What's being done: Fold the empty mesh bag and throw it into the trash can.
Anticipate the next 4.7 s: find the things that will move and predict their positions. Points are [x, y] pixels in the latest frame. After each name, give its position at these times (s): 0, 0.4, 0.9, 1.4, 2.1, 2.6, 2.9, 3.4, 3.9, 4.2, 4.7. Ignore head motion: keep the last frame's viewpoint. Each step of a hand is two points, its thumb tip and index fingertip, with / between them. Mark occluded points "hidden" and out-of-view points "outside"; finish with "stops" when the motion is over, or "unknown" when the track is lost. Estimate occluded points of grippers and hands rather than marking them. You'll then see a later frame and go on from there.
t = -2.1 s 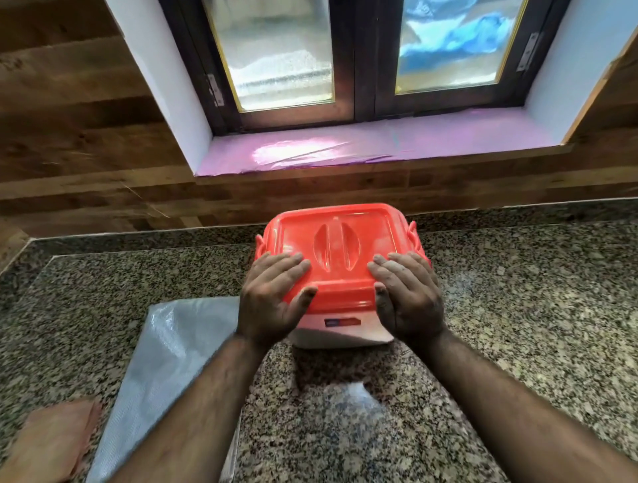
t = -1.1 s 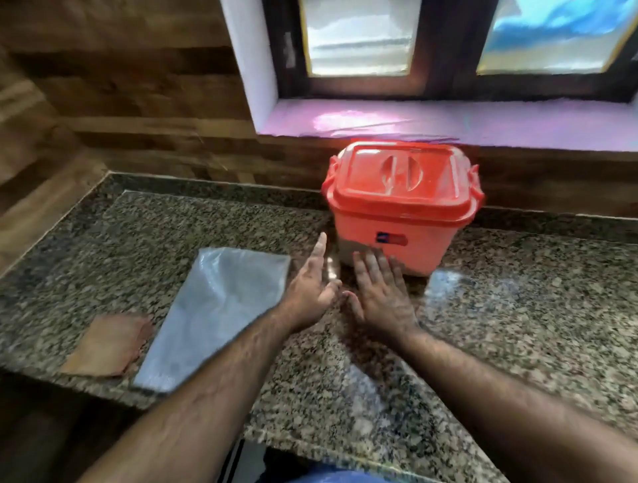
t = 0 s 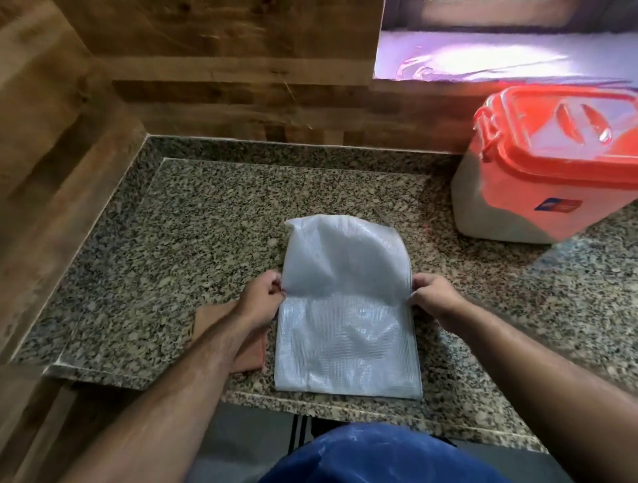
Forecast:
white woven mesh bag: [346, 304] [353, 336] [355, 344] [345, 271] [351, 265] [338, 282] [302, 340] outside outside outside outside
left hand: [282, 294]/[286, 289] [268, 312]/[284, 312] [352, 318]/[347, 298] [321, 250]/[325, 249] [309, 269]/[312, 258] [290, 272]/[297, 265] [246, 322]/[246, 298] outside outside outside outside
right hand: [415, 310]/[398, 298] [422, 304]/[406, 303] [403, 298]/[388, 294] [400, 269]/[387, 266] [385, 268]/[378, 251] [362, 275]/[354, 261] [322, 307]/[304, 285] outside outside outside outside

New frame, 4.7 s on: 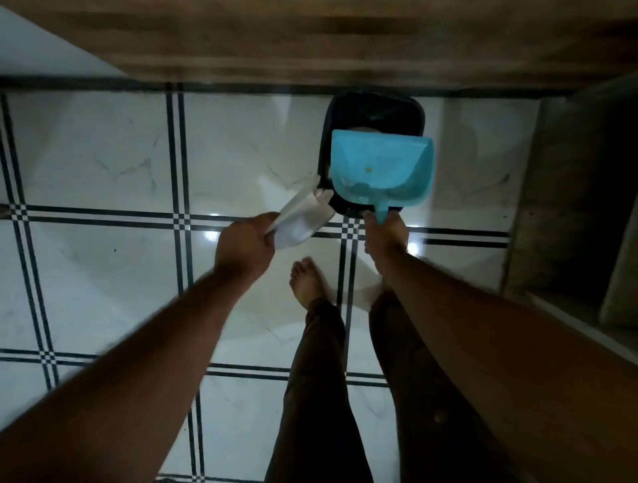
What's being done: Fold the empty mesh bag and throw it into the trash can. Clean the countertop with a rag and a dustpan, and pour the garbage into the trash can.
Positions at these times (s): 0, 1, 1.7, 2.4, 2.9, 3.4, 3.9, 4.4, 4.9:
white woven mesh bag: [302, 216] [366, 174] [411, 180] hidden hidden hidden hidden hidden hidden
blue plastic dustpan: [381, 169] [470, 172] [519, 151] hidden outside outside outside outside outside
left hand: [272, 227]/[276, 216] [362, 201]/[369, 177] [413, 187]/[397, 176] unknown
right hand: [366, 206]/[372, 217] [449, 210]/[454, 217] [510, 224]/[517, 234] unknown

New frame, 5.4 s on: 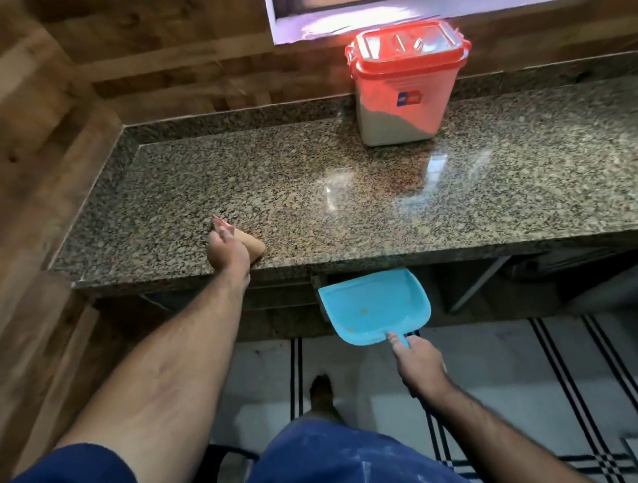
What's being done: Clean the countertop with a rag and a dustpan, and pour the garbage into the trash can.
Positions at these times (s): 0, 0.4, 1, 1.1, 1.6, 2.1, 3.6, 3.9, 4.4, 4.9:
orange rag: [242, 240] [247, 236] [350, 195] [328, 184] [373, 215] [425, 229] [515, 205] [514, 227] [377, 231] [462, 231]
blue plastic dustpan: [376, 307] [377, 295] [391, 287] [394, 285] [407, 284] [413, 287] [491, 288] [484, 287] [443, 286] [453, 292]
left hand: [220, 230]/[232, 236] [255, 240]/[266, 231] [336, 192]/[344, 191] [335, 198]/[340, 188] [355, 205]/[362, 201] [405, 218]/[410, 220] [517, 215]/[516, 210] [496, 235]/[493, 233] [391, 237]/[389, 233] [456, 236]/[453, 234]
right hand: [392, 330]/[397, 358] [393, 312]/[401, 341] [406, 304]/[414, 332] [409, 304]/[418, 330] [430, 297]/[442, 321] [429, 301]/[441, 325] [500, 306]/[501, 328] [499, 305]/[502, 326] [465, 300]/[471, 320] [465, 308]/[472, 329]

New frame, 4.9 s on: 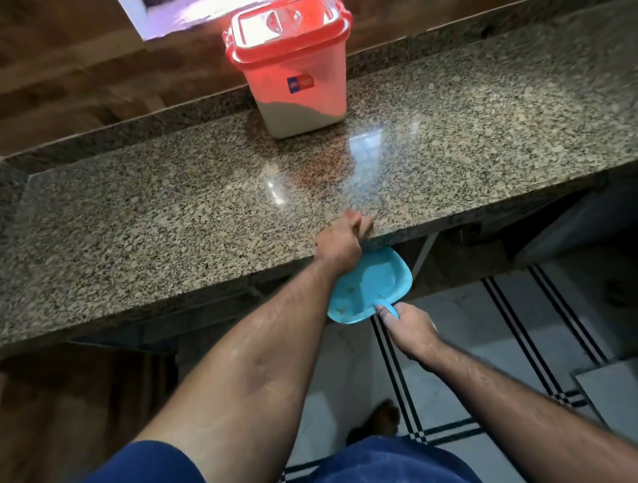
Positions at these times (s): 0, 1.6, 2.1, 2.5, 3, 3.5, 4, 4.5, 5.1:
orange rag: [361, 224] hidden outside outside outside outside outside outside [113, 280]
blue plastic dustpan: [371, 285] outside outside outside outside outside stops
right hand: [378, 303]/[389, 322] outside outside outside outside outside outside outside/[78, 468] [127, 261]/[129, 238]

